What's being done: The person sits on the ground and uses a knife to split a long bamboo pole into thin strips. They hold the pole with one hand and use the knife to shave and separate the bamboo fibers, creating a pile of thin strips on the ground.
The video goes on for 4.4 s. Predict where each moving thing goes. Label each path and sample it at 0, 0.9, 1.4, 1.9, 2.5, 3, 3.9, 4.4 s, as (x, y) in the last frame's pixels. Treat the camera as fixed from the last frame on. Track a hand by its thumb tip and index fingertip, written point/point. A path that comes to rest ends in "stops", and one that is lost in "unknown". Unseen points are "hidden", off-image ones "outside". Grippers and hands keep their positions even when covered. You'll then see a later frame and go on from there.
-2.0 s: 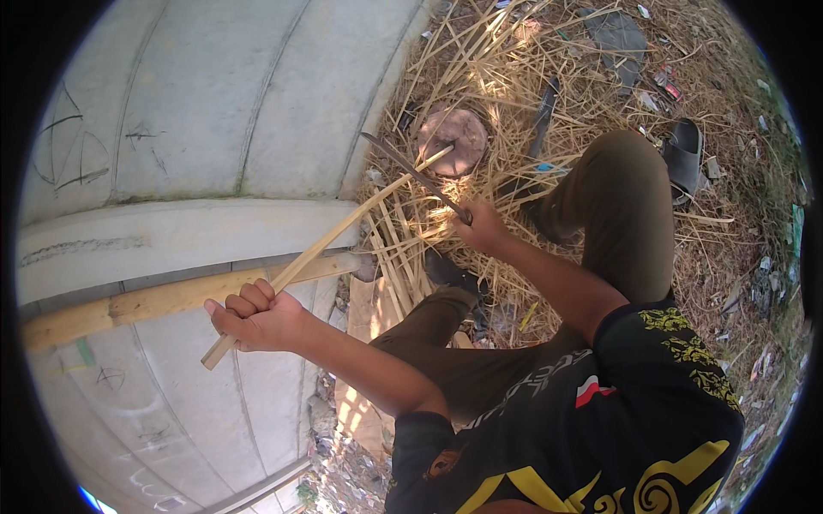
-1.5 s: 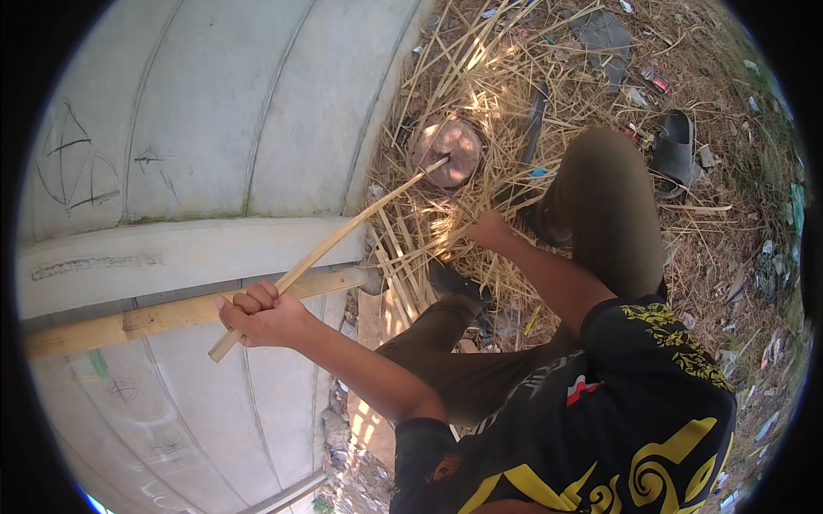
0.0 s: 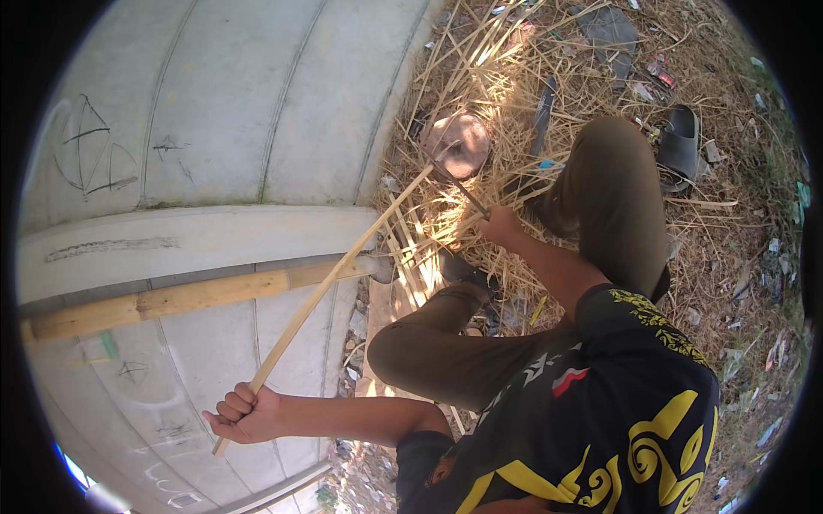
thin bamboo strip: (315, 297) (309, 339) (354, 290) (339, 259) (330, 219) (345, 274) (378, 168) (352, 252)
long knife with wooden handle: (458, 185) (414, 171) (454, 153) (449, 169) (412, 163) (451, 156) (470, 106) (401, 233)
left hand: (206, 414)/(237, 424) outside (286, 387)/(306, 360) (253, 362)/(275, 315) (223, 311)/(255, 271) (255, 372)/(292, 360) (292, 320)/(318, 323) (196, 382)/(153, 263)
right hand: (484, 223)/(491, 221) (447, 213)/(459, 213) (457, 189)/(467, 195) (467, 206)/(477, 204) (442, 212)/(449, 211) (455, 198)/(459, 212) (394, 141)/(392, 137) (384, 297)/(409, 285)

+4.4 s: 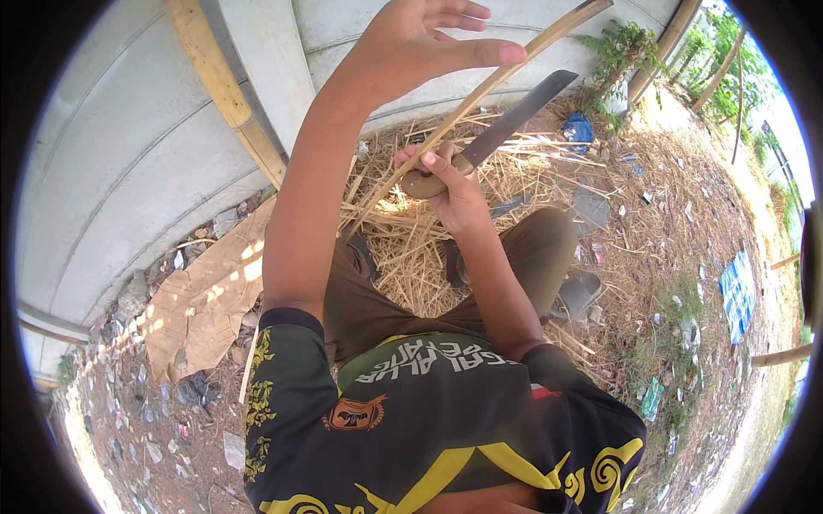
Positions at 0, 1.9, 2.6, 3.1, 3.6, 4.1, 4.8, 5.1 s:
thin bamboo strip: (453, 118) (409, 162) (432, 114) (416, 101) (414, 95) (411, 91) (398, 85) (391, 92)
long knife with wooden handle: (491, 137) (444, 227) (428, 186) (424, 183) (428, 177) (423, 166) (421, 134) (409, 177)
left hand: (515, 39)/outside (366, 131)/(363, 163) (430, 34)/(400, 71) (402, 22)/(386, 50) (397, 19)/(383, 42) (398, 24)/(378, 37) (383, 25)/(361, 36) (372, 31)/(350, 44)
right hand: (430, 156)/(443, 168) (423, 246)/(435, 252) (417, 225)/(424, 232) (409, 217)/(414, 222) (420, 210)/(420, 217) (409, 211)/(412, 217) (411, 190)/(415, 199) (410, 211)/(410, 218)

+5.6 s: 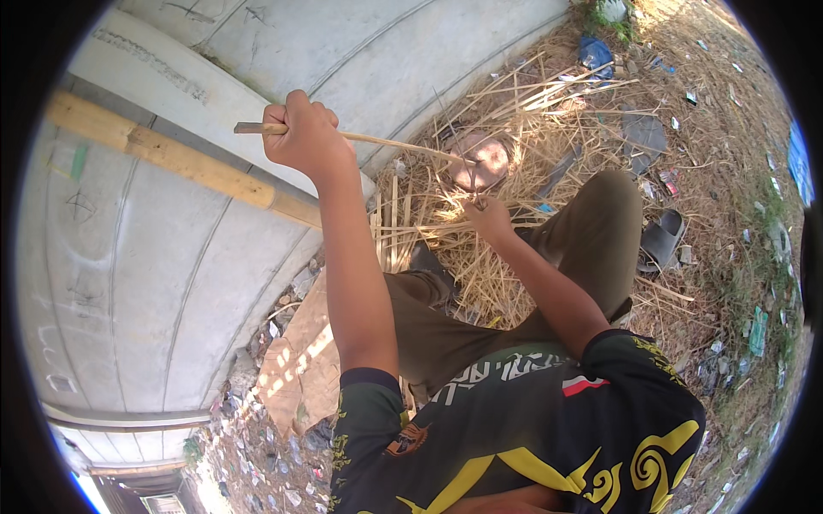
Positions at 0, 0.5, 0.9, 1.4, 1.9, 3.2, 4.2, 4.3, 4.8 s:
thin bamboo strip: (363, 137) (372, 140) (377, 123) (393, 121) (403, 104) (415, 104) (401, 113) (399, 122) (356, 175)
long knife with wooden handle: (467, 170) (493, 109) (459, 185) (499, 120) (443, 114) (463, 176) (432, 155) (419, 167) (425, 191)
left hand: (304, 97)/(292, 128) (330, 98)/(314, 126) (335, 78)/(313, 105) (342, 68)/(337, 93) (351, 44)/(345, 65) (348, 38)/(374, 77) (317, 67)/(318, 106) (317, 88)/(315, 128) (227, 196)/(246, 219)
right hand: (467, 199)/(477, 207) (475, 172)/(483, 188) (463, 225)/(471, 235) (464, 173)/(468, 189) (451, 173)/(459, 183) (460, 209)/(470, 212) (447, 206)/(452, 205) (445, 208)/(452, 206) (447, 231)/(455, 235)

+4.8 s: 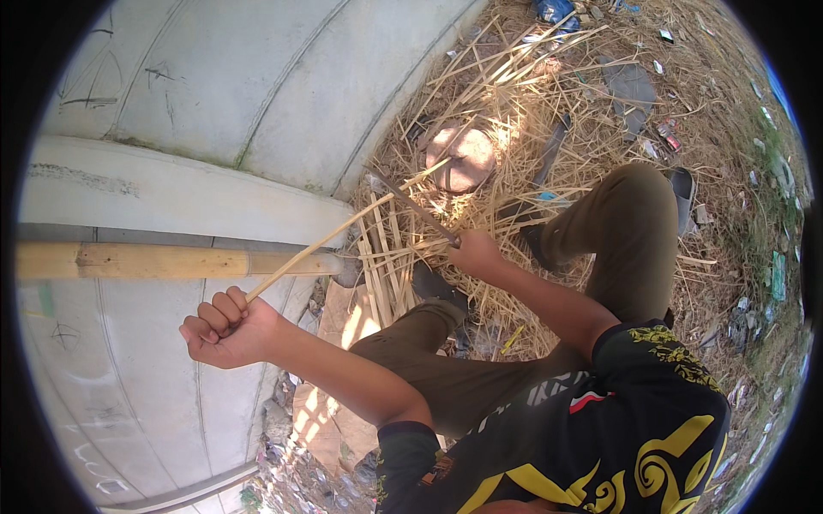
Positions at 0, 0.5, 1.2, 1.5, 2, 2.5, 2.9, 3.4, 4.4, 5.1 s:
thin bamboo strip: (328, 238) (321, 249) (312, 256) (300, 267) (297, 264) (305, 255) (317, 268) (329, 262) (380, 247) (357, 238)
long knife with wooden handle: (414, 207) (464, 197) (464, 184) (440, 167) (423, 172) (474, 191) (474, 183) (474, 169) (455, 179) (463, 188)
left hand: (184, 328)/(217, 339) (191, 339)/(221, 351) (199, 303)/(238, 330) (189, 309)/(229, 331) (190, 307)/(226, 323) (186, 315)/(220, 331) (216, 330)/(248, 327) (199, 369)/(231, 313) (274, 326)/(279, 344) (215, 291)/(248, 335)
right hand: (451, 250)/(460, 250) (470, 232)/(474, 238) (470, 212)/(478, 211) (449, 196)/(459, 197) (456, 200)/(469, 204) (495, 221)/(504, 231) (504, 213)/(516, 221) (488, 218)/(502, 228) (481, 225)/(492, 229) (471, 213)/(481, 216)

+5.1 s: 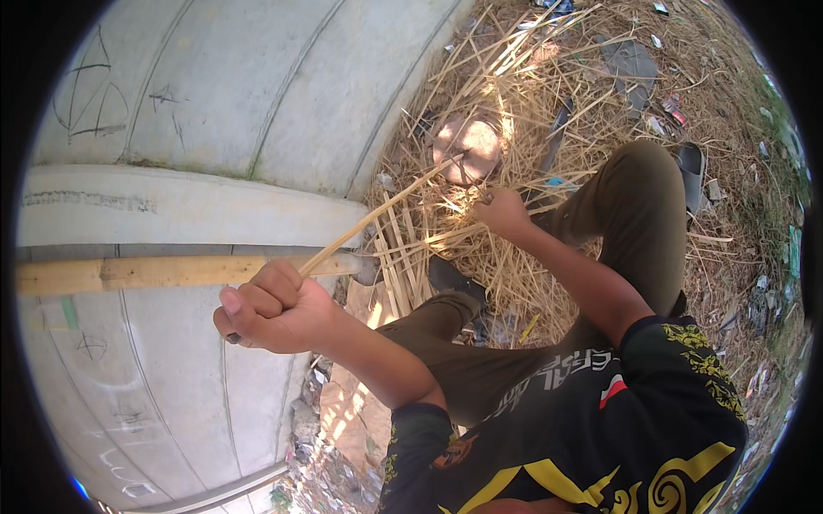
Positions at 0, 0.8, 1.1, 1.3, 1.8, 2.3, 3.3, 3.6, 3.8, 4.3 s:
long knife with wooden handle: (468, 179) (468, 192) (462, 176) (480, 195) (471, 185) (496, 178) (463, 186) (430, 130) (449, 176) (483, 141)
left hand: (224, 287)/(256, 326) (232, 305)/(253, 326) (216, 286)/(245, 321) (217, 285)/(249, 323) (212, 291)/(245, 326) (206, 288)/(237, 318) (224, 352)/(262, 299) (257, 373)/(276, 330) (270, 308)/(272, 325) (262, 285)/(268, 319)
right hand: (477, 203)/(489, 205) (481, 221)/(494, 224) (469, 210)/(474, 210) (493, 223)/(501, 222) (492, 227)/(502, 227) (503, 195)/(509, 196) (479, 221)/(490, 227) (463, 196)/(477, 203) (476, 220)/(489, 227) (476, 204)/(478, 212)

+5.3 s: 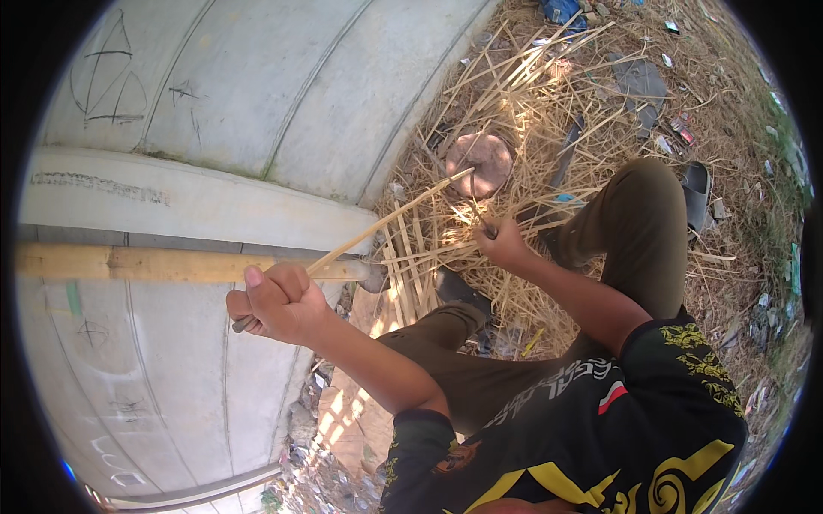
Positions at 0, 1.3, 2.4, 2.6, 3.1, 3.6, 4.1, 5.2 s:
long knife with wooden handle: (476, 199) (399, 150) (427, 144) (469, 182) (451, 207) (437, 196) (413, 208) (439, 192)
left hand: (250, 269)/(263, 315) (241, 277)/(253, 319) (240, 273)/(249, 318) (249, 272)/(252, 311) (244, 267)/(252, 313) (238, 269)/(248, 313) (238, 270)/(249, 314) (235, 269)/(247, 307)
right hand: (475, 239)/(478, 244) (446, 218)/(456, 222) (456, 224)/(461, 226) (485, 227)/(496, 228) (471, 239)/(482, 244) (470, 237)/(480, 234) (459, 249)/(469, 247) (457, 235)/(465, 237)

